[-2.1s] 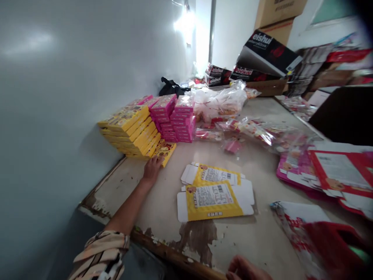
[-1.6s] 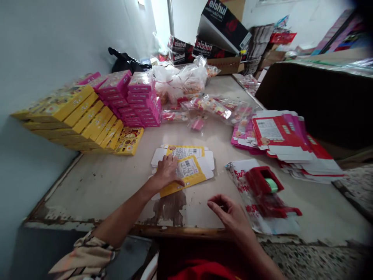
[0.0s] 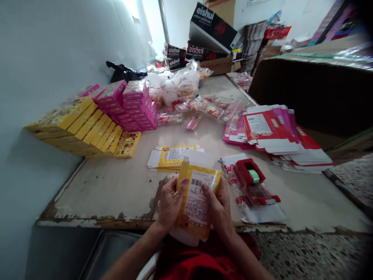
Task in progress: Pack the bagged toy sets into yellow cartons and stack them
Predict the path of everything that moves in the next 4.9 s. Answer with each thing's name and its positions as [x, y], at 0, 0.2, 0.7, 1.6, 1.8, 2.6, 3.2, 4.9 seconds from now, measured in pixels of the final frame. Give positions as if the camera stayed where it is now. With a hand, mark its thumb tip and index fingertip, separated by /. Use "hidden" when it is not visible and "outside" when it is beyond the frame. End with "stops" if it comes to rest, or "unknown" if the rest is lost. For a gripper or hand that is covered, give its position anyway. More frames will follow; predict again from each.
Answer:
yellow toy carton: [197, 199] [194, 211] [190, 218] [187, 210] [194, 218] [211, 224] [220, 234] [144, 178]
left hand: [186, 181]/[183, 190] [182, 187]/[178, 180] [179, 180]/[177, 178] [179, 180]/[179, 183] [190, 202]/[184, 190] [216, 185]/[212, 190] [243, 194]/[235, 201] [159, 189]/[156, 162]
right hand: [206, 183]/[209, 168] [198, 191]/[209, 168] [197, 177]/[198, 180] [196, 185]/[198, 180] [199, 194]/[198, 186] [284, 209]/[284, 216] [300, 227]/[297, 197] [192, 130]/[195, 127]

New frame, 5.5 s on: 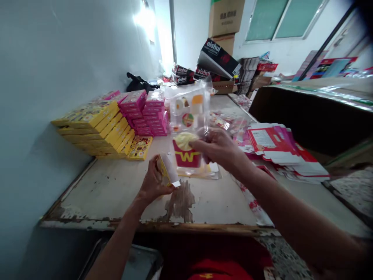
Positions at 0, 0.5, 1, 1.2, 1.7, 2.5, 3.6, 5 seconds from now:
yellow toy carton: [166, 173] [180, 169] [178, 174] [191, 187] [195, 191] [197, 196] [225, 226] [252, 248]
clear bag of toy food: [189, 128] [212, 150] [183, 165] [191, 160] [194, 174] hidden hidden hidden
left hand: [178, 187]/[160, 156] [199, 181]/[173, 156] [193, 182]/[184, 163] [185, 172]/[176, 162] [184, 181]/[184, 178] [191, 186]/[187, 182] [224, 188]/[222, 190] [275, 211]/[262, 212]
right hand: [190, 142]/[197, 148] [208, 163]/[207, 152] [203, 167]/[194, 158] [199, 169]/[202, 152] [208, 174]/[205, 180] [206, 184]/[202, 179] [287, 191]/[284, 197] [286, 218]/[290, 225]

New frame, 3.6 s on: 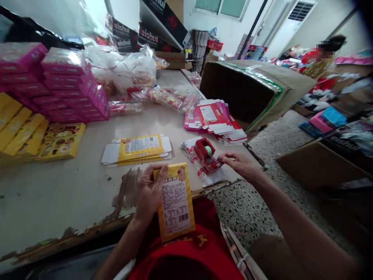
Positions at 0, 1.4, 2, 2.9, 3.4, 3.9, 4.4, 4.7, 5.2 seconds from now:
yellow toy carton: [174, 201] [198, 213] [182, 216] [60, 133] stops
yellow toy carton: [140, 146] [140, 146] [140, 146] [140, 146] [144, 140] [155, 176] [160, 192] [150, 194] [167, 171]
left hand: [168, 169]/[169, 170] [209, 177]/[202, 179] [183, 227]/[181, 186] [90, 153]/[95, 142] [147, 143]/[147, 134] unknown
right hand: [220, 157]/[219, 161] [216, 180]/[218, 184] [182, 186]/[186, 183] [162, 185]/[167, 189] [165, 149]/[168, 146] [169, 182]/[168, 179] [162, 196]/[157, 193] [162, 190]/[160, 185] [175, 154]/[183, 138]

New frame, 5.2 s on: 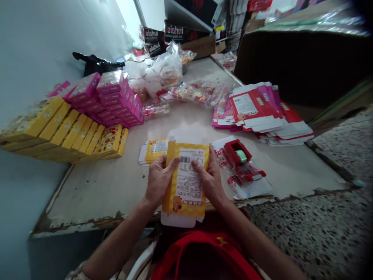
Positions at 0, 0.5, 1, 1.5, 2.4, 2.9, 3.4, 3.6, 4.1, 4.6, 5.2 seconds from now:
yellow toy carton: [186, 180] [187, 216] [184, 204] [181, 201] [183, 189] [191, 191] [202, 204] [202, 207] [196, 209] [146, 182] [145, 174]
right hand: [195, 162]/[206, 141] [191, 168]/[192, 177] [184, 168]/[182, 168] [180, 165]/[186, 166] [259, 160]/[260, 155] [257, 170]/[263, 176] [261, 184]/[266, 191] [269, 190]/[273, 197] [223, 180]/[227, 185] [192, 160]/[194, 155] [147, 111]/[149, 114]

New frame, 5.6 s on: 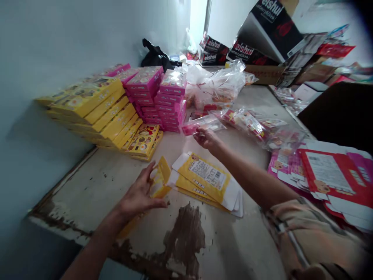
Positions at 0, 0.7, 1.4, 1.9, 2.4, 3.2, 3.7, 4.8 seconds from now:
yellow toy carton: [150, 191] [176, 266] [196, 271] [205, 269] outside [242, 266] hidden [203, 269]
clear bag of toy food: [200, 130] hidden [273, 174] [294, 203] [271, 219] outside [194, 228] [204, 247]
left hand: [166, 202]/[158, 164] [158, 254]/[189, 221] [163, 245]/[215, 223] [189, 262]/[212, 228] outside/[231, 243] outside/[248, 223] unknown

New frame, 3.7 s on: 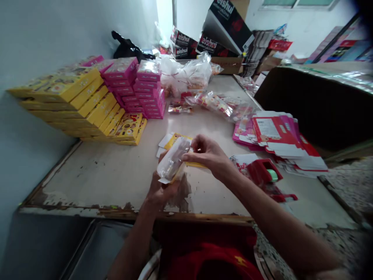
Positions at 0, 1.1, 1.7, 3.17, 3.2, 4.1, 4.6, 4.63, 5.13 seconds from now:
yellow toy carton: hidden [183, 178] [185, 177] [219, 215] [222, 216] [243, 232] [260, 243] [259, 244] [247, 238]
clear bag of toy food: [175, 157] [182, 165] hidden hidden hidden hidden hidden hidden hidden
right hand: [181, 161]/[191, 153] [197, 169]/[194, 173] [196, 175]/[188, 166] [302, 188]/[292, 191] [301, 189]/[290, 192] [296, 209]/[294, 215] [295, 220]/[302, 228] [290, 215]/[298, 225] [261, 208]/[262, 202]

